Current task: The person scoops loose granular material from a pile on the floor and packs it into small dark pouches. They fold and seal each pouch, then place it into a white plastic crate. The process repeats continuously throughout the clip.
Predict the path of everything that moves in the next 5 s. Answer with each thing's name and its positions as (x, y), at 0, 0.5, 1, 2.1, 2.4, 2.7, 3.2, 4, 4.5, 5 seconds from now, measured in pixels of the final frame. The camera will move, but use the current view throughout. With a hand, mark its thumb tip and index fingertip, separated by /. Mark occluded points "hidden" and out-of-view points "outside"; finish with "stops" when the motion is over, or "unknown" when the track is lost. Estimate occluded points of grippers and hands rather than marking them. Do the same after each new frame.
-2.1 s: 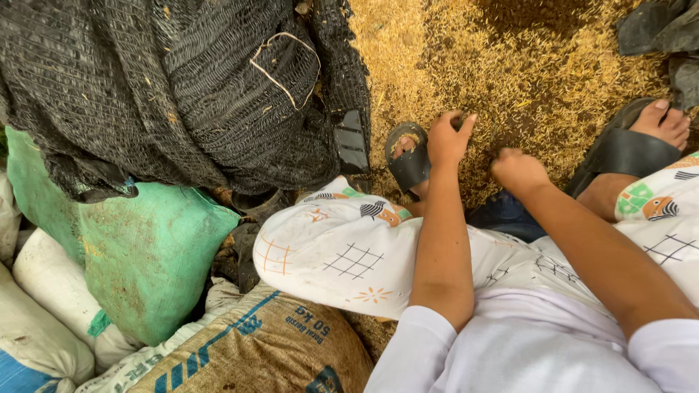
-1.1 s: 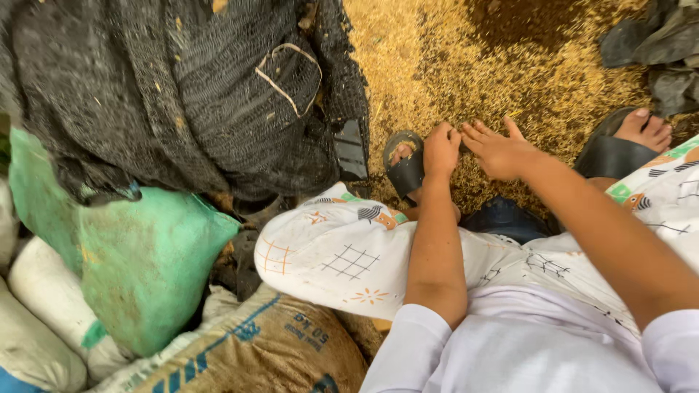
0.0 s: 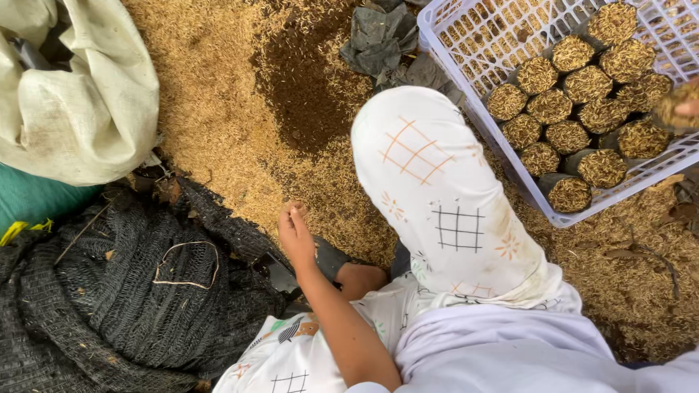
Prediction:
small dark plastic pouch: (515, 155) (685, 108) (688, 111) (646, 143) hidden hidden hidden hidden hidden hidden
small dark plastic pouch: hidden hidden hidden hidden (408, 42) (283, 149) (312, 182) (317, 199) (329, 198) (335, 180)
left hand: (294, 210)/(300, 204) (305, 211)/(310, 207) (311, 210)/(314, 206) (322, 209)/(323, 205) (329, 190)/(332, 185) (308, 191)/(307, 177) (309, 192)/(311, 187) (311, 205)/(299, 205) (317, 201)/(311, 201) (332, 194)/(331, 192)

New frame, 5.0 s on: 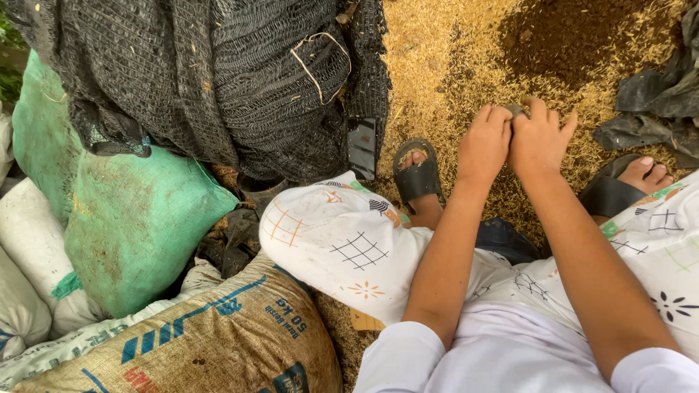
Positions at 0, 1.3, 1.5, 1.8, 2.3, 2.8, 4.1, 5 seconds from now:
small dark plastic pouch: (512, 115) (442, 126) (435, 127) (456, 141) (488, 143) (493, 139) (478, 134) (494, 150)
left hand: (508, 123)/(506, 121) (429, 124)/(426, 111) (424, 128)/(420, 115) (445, 135)/(443, 121) (479, 149)/(482, 131) (484, 153)/(486, 129) (468, 144)/(468, 119) (482, 162)/(487, 137)
right hand: (516, 135)/(518, 123) (503, 127)/(516, 109) (465, 164)/(478, 122) (466, 189)/(459, 172) (504, 125)/(497, 128) (489, 138)/(497, 142) (503, 137)/(496, 139) (502, 137)/(495, 138)

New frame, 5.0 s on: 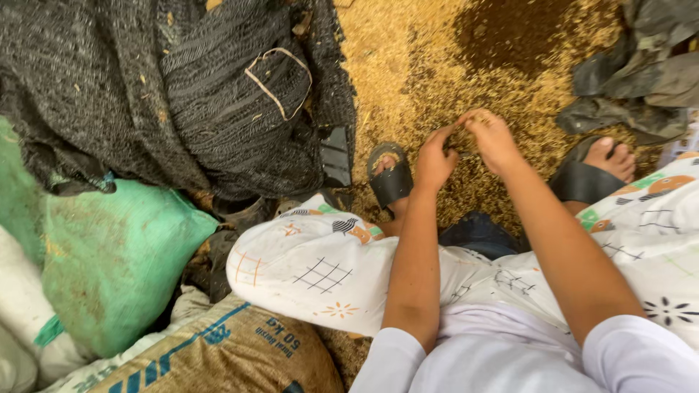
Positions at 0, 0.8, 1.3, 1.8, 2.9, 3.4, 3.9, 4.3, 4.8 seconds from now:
small dark plastic pouch: (461, 140) (466, 116) (481, 123) (478, 136) (377, 108) (416, 123) (416, 137) (461, 140) (469, 139)
left hand: (450, 153)/(452, 128) (454, 124)/(454, 101) (478, 130)/(458, 108) (484, 143)/(473, 125) (371, 110)/(356, 104) (403, 121)/(392, 119) (408, 130)/(398, 124) (455, 140)/(451, 128) (462, 135)/(460, 126)
right hand: (467, 126)/(460, 127) (465, 135)/(451, 126) (484, 135)/(496, 116) (493, 137)/(493, 124) (435, 124)/(420, 110) (449, 178)/(437, 162) (452, 171)/(442, 148) (512, 115)/(509, 113) (485, 119)/(480, 120)

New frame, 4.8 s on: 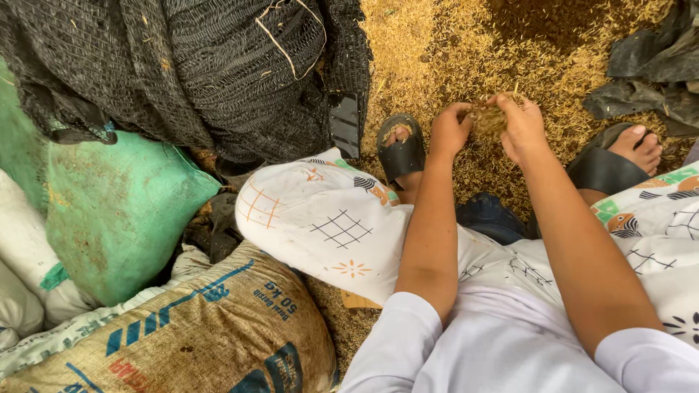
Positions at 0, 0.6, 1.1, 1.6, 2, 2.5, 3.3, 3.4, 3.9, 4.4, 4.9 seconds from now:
small dark plastic pouch: (481, 120) (482, 124) (484, 129) (489, 134) (491, 127) (492, 125) (486, 130) (485, 134) (493, 127) (492, 130) (501, 136)
left hand: (473, 116)/(472, 106) (476, 115)/(471, 111) (482, 123)/(476, 108) (486, 123)/(476, 115) (483, 122)/(474, 123) (489, 119)/(481, 110) (484, 117)/(470, 126) (483, 120)/(475, 126) (484, 123)/(478, 128) (500, 123)/(497, 114) (500, 123)/(502, 119)
right hand: (500, 97)/(495, 98) (509, 141)/(499, 128) (507, 147)/(512, 122) (521, 136)/(521, 122) (511, 123)/(509, 110) (502, 142)/(500, 115) (498, 155)/(489, 124) (496, 158)/(486, 127) (500, 158)/(488, 140) (480, 173)/(493, 139) (494, 168)/(496, 139)

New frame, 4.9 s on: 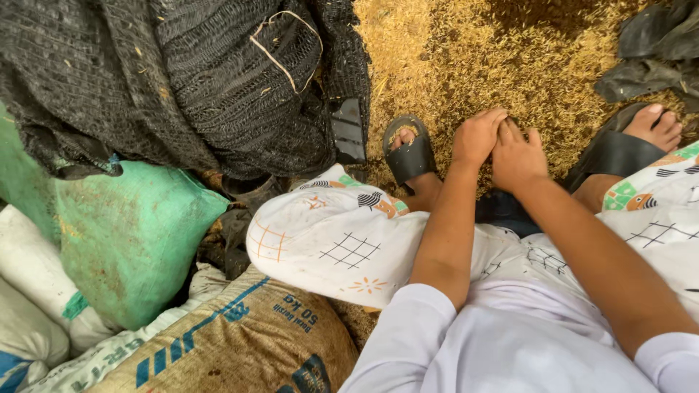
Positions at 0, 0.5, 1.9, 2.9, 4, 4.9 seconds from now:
small dark plastic pouch: (503, 129) (508, 123) (500, 128) (495, 137) (497, 132) (474, 111)
left hand: (501, 116)/(503, 111) (488, 102)/(493, 96) (492, 122)/(484, 130) (490, 125)/(491, 122) (481, 122)/(487, 120) (459, 104)/(463, 91)
right hand: (499, 162)/(499, 131) (513, 136)/(541, 114) (498, 160)/(491, 141) (491, 168)/(488, 139) (500, 147)/(497, 140) (528, 100)/(530, 88)

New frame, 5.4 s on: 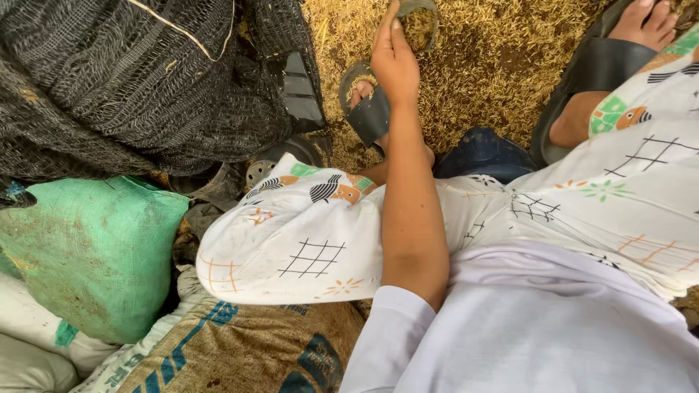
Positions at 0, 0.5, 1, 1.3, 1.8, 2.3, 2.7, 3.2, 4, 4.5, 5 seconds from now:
small dark plastic pouch: (416, 24) (376, 43) (450, 66) (452, 61) (437, 49) (378, 39) (348, 46) (344, 52) (441, 44) (441, 53) (447, 59)
left hand: (395, 26)/(394, 6) (360, 43)/(355, 28) (432, 59)/(432, 48) (438, 58)/(434, 51) (416, 47)/(413, 53) (360, 53)/(362, 59) (334, 65)/(337, 69) (335, 67)/(335, 69) (432, 46)/(424, 51) (421, 49)/(418, 54) (458, 53)/(435, 29)
right hand: (468, 42)/(474, 5) (445, 130)/(434, 82) (484, 90)/(475, 79) (467, 54)/(466, 44) (514, 45)/(518, 31) (458, 95)/(463, 90) (423, 125)/(420, 123) (416, 119)/(395, 92) (474, 13)/(465, 11) (451, 91)/(434, 62) (466, 94)/(474, 40)

